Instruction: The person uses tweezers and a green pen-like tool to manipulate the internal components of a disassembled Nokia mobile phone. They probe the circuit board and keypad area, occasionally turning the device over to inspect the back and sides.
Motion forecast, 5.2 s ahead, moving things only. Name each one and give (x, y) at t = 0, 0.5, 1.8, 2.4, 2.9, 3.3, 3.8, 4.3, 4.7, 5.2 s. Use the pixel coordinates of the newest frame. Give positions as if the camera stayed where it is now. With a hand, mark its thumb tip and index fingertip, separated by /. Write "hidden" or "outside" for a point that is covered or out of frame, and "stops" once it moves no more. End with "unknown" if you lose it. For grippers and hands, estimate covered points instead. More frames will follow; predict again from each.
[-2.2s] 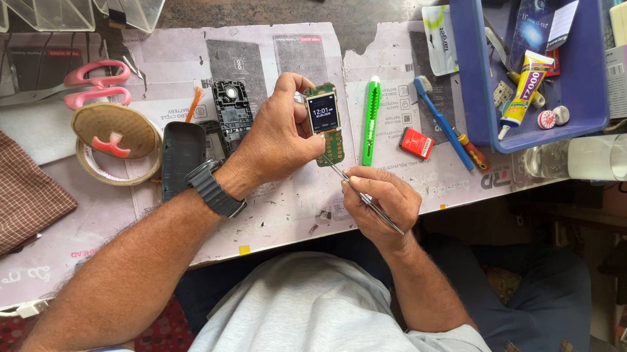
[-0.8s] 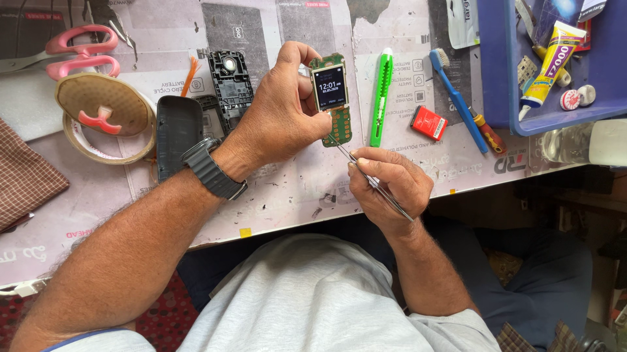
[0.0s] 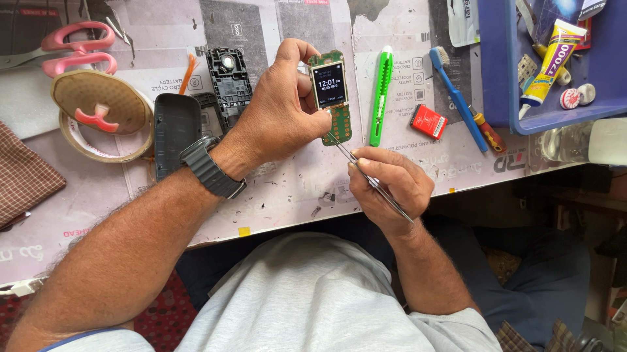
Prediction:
green phone circuit board with screen: (330, 98) (331, 98) (331, 97) (330, 96) (329, 95) (330, 95) (328, 94) (308, 78) (291, 70) (297, 42)
metal tweezers: (373, 182) (375, 182) (374, 181) (373, 181) (373, 183) (371, 183) (373, 183) (415, 195) (417, 113) (434, 116)
left hand: (327, 115)/(318, 63) (326, 115)/(318, 66) (324, 115)/(318, 64) (325, 115)/(316, 62) (325, 114)/(316, 61) (323, 114)/(316, 61) (327, 111)/(316, 64) (302, 94)/(298, 64) (280, 81)/(263, 56) (289, 58)/(273, 23)
right hand: (351, 162)/(366, 163) (351, 159)/(366, 159) (350, 160)/(364, 160) (351, 161)/(367, 163) (350, 161)/(364, 162) (350, 161)/(363, 163) (353, 163)/(373, 164) (383, 154)/(401, 156) (414, 83)/(404, 80) (380, 112)/(385, 93)

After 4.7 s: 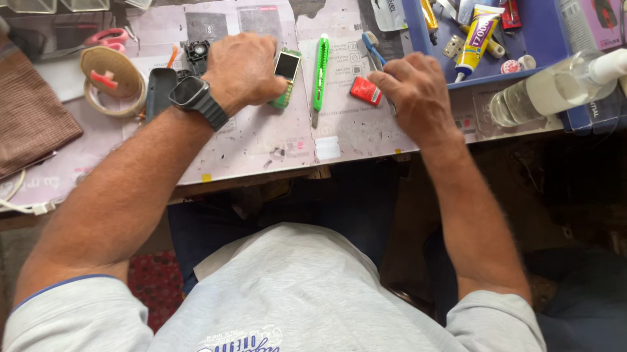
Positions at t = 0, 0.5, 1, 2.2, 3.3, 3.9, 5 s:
green phone circuit board with screen: (285, 77) (289, 55) (281, 95) (295, 137) (288, 174) (284, 170) (288, 163)
metal tweezers: (390, 103) (402, 106) (415, 108) stops
left hand: (276, 86)/(262, 67) (282, 66)/(270, 42) (265, 75)/(300, 78) (235, 97)/(319, 106) (224, 153)/(307, 143) (226, 151)/(301, 141) (251, 147)/(305, 132)
right hand: (383, 76)/(374, 73) (355, 98)/(357, 79) (334, 87)/(343, 73) (329, 142)/(338, 138) (333, 141)/(342, 140) (336, 142)/(347, 142) (342, 140)/(353, 140)

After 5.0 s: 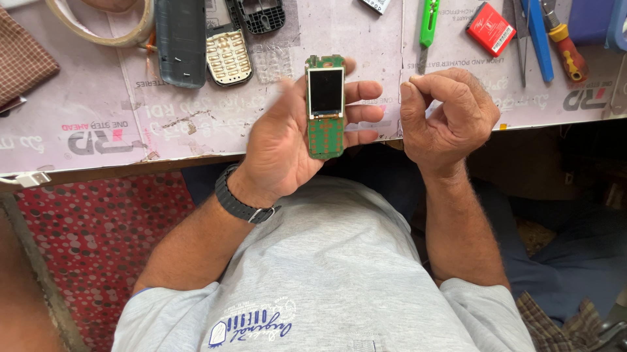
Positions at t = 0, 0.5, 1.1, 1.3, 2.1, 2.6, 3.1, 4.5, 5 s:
green phone circuit board with screen: (325, 107) (292, 103) (293, 89) (292, 86) (299, 96) (306, 107) (290, 105) (326, 142) (334, 154)
left hand: (277, 79)/(353, 64) (294, 114)/(347, 75) (260, 68)/(347, 53) (238, 56)/(351, 53) (237, 68)/(360, 71) (251, 73)/(366, 102) (244, 59)/(347, 113) (275, 105)/(364, 165) (303, 134)/(365, 172)

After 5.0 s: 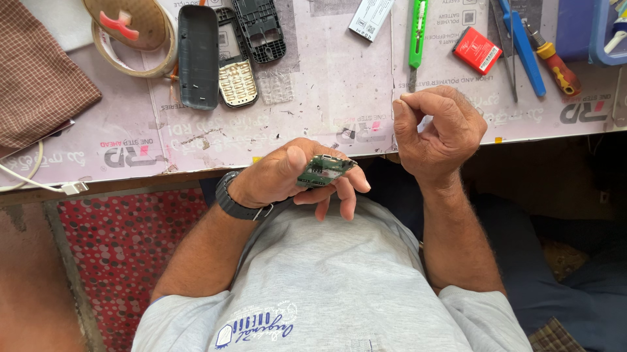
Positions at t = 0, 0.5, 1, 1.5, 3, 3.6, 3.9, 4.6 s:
green phone circuit board with screen: (324, 171) (329, 172) (295, 156) (284, 136) (302, 120) stops
green utility knife: (417, 36) (417, 36) (417, 36) (421, 16) (407, 131) (406, 167) (405, 166) (416, 143)
left hand: (292, 154)/(358, 186) (297, 157)/(361, 187) (256, 124)/(330, 164) (256, 103)/(313, 114) (269, 75)/(336, 107) stops
right hand: (397, 98)/(408, 100) (399, 98)/(411, 100) (396, 95)/(410, 90) (397, 40)/(391, 23) (364, 123)/(366, 112) (354, 137)/(358, 123) (353, 136)/(358, 123) (364, 126)/(365, 116)

